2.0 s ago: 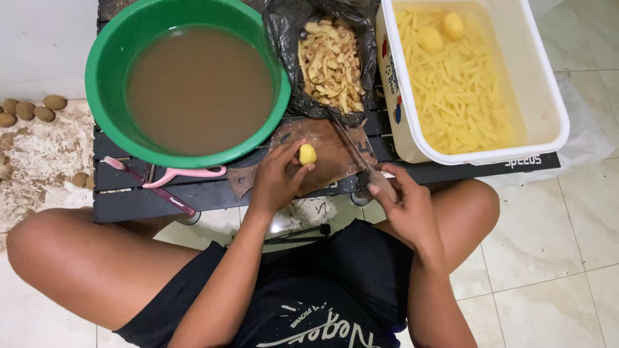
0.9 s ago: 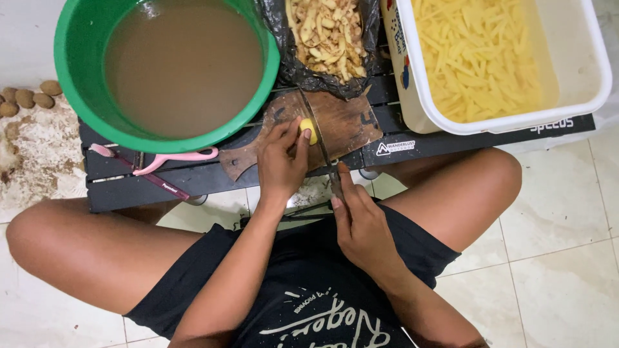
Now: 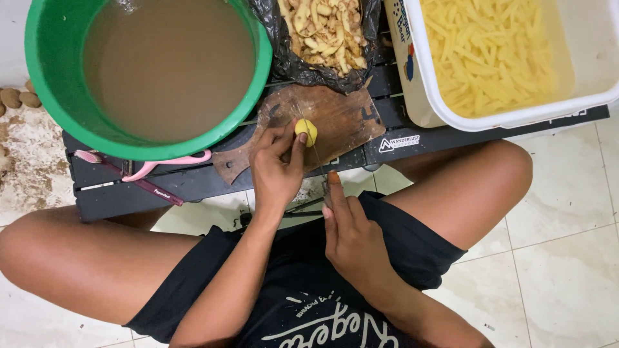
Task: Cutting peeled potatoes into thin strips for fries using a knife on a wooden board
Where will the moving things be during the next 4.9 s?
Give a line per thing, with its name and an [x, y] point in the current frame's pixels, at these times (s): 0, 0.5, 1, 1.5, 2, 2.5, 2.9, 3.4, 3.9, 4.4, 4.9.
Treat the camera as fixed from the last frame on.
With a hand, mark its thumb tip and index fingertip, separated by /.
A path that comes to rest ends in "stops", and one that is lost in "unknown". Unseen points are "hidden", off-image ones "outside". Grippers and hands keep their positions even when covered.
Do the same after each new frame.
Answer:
kitchen knife: [316, 155] [315, 153] [314, 154] [314, 158] [315, 152] [316, 161] [316, 154] [319, 165] [316, 157] [320, 163] [377, 217]
right hand: [327, 213]/[335, 174] [325, 208]/[331, 171] [320, 207]/[328, 173] [321, 207]/[330, 172] [320, 203]/[323, 165] [322, 217]/[327, 178] [322, 203]/[329, 165] [326, 223]/[330, 185] [320, 203]/[322, 170] [331, 204]/[334, 170] [391, 248]/[388, 219]

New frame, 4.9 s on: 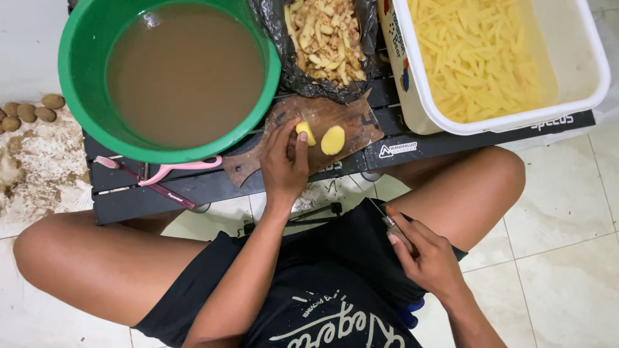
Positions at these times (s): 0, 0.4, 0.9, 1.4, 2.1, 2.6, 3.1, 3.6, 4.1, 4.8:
kitchen knife: [379, 210] [364, 182] [370, 144] [345, 94] [339, 142] [330, 161] [326, 164] [323, 161] stops
oval potato slice: [333, 140] [347, 136] [348, 136] [340, 125] [334, 112] stops
left hand: [303, 136]/[300, 121] [305, 136]/[303, 117] [308, 137]/[306, 118] [313, 144]/[305, 119] [308, 139]/[306, 117] [308, 137]/[305, 119] [310, 139]/[308, 123] [308, 139]/[305, 121] [313, 145]/[310, 126] [309, 136]/[306, 116]
right hand: [394, 238]/[390, 210] [379, 215]/[375, 188] [360, 187]/[382, 165] [338, 139]/[360, 117] [345, 180]/[358, 160] [340, 209]/[345, 179] [333, 210]/[340, 177] [331, 211]/[342, 179] [332, 201]/[341, 174] [331, 202]/[338, 179]

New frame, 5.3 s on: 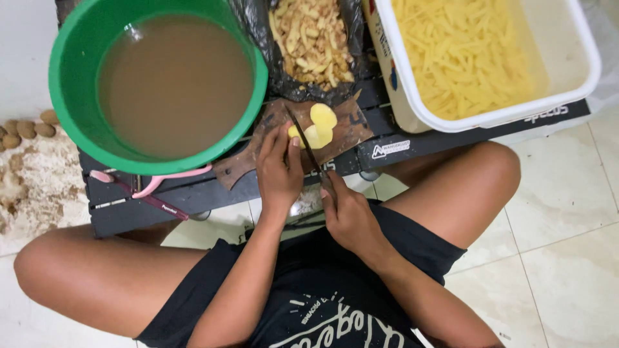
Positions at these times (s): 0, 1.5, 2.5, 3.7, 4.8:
kitchen knife: [313, 160] [313, 166] [309, 159] [307, 154] [339, 187]
right hand: [322, 191]/[325, 169] [323, 214]/[333, 182] [318, 200]/[326, 173] [311, 185]/[319, 161] [352, 232]/[354, 201]

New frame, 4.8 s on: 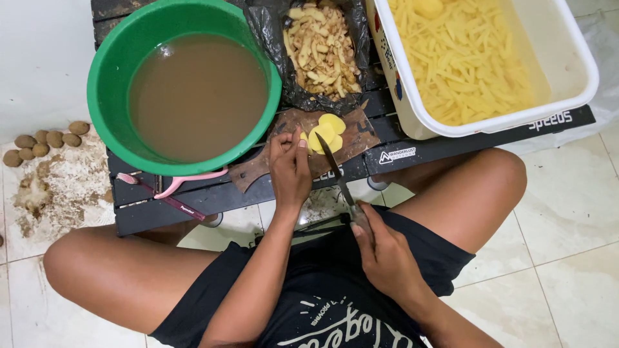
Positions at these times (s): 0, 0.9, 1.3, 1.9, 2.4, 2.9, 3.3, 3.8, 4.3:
kitchen knife: [343, 189] [328, 179] [326, 178] [323, 180] [321, 175] stops
right hand: [356, 231]/[358, 203] [340, 223]/[345, 195] [339, 223]/[343, 194] [334, 224]/[341, 195] [332, 218]/[339, 190] [325, 210]/[334, 186] stops

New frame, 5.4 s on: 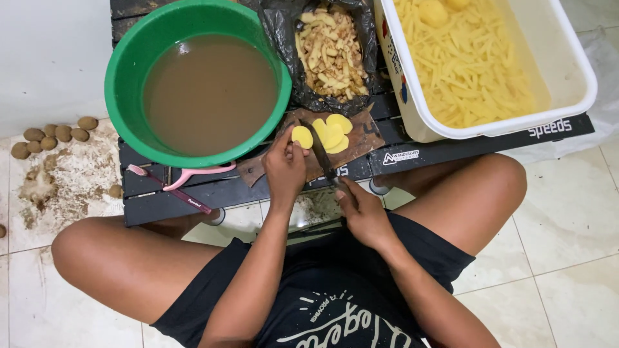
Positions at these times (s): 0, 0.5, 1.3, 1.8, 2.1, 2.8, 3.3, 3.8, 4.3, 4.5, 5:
kitchen knife: [328, 169] [351, 156] [375, 153] [376, 152] [375, 151] [380, 152] [368, 162] [353, 170] [344, 170] [343, 169] [337, 165]
peeled potato: [302, 137] [294, 147] [328, 138] [306, 143] [296, 145] [282, 146] stops
oval potato slice: [340, 123] [340, 123] [340, 123] [340, 123] [340, 123] [339, 124] [334, 141] [329, 140] [320, 136] stops
left hand: [295, 145]/[294, 128] [287, 149]/[283, 135] [350, 148]/[329, 118] [319, 150]/[317, 132] [308, 153]/[306, 133] [337, 130]/[342, 124] [334, 152]/[341, 135] [332, 151]/[325, 133] [321, 146]/[316, 131] stops
right hand: [339, 197]/[338, 182] [369, 179]/[360, 165] [390, 182]/[382, 167] [391, 181]/[383, 166] [390, 180]/[382, 167] [395, 182]/[388, 167] [383, 191]/[380, 177] [366, 201]/[367, 184] [352, 198]/[354, 178] [351, 198]/[355, 177] [345, 195]/[348, 174]

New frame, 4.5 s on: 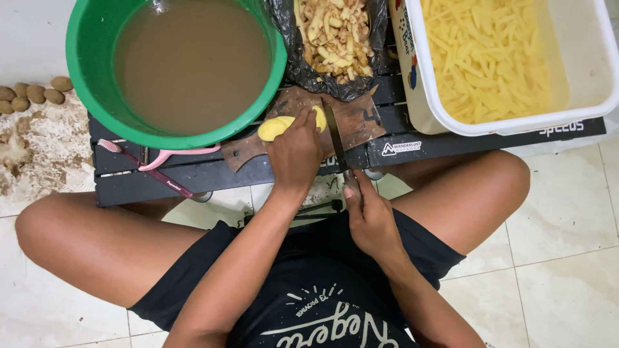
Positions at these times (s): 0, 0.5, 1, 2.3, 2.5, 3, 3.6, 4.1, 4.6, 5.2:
kitchen knife: [341, 158] [336, 154] [333, 155] [344, 181] [355, 181] [333, 159] stops
right hand: [349, 191]/[354, 167] [342, 188]/[347, 163] [335, 191]/[343, 166] [357, 227]/[362, 203] [366, 219]/[371, 195] [337, 195]/[344, 171] [332, 195]/[343, 173] [330, 195]/[339, 173] [338, 197]/[346, 175] [334, 199]/[342, 175]

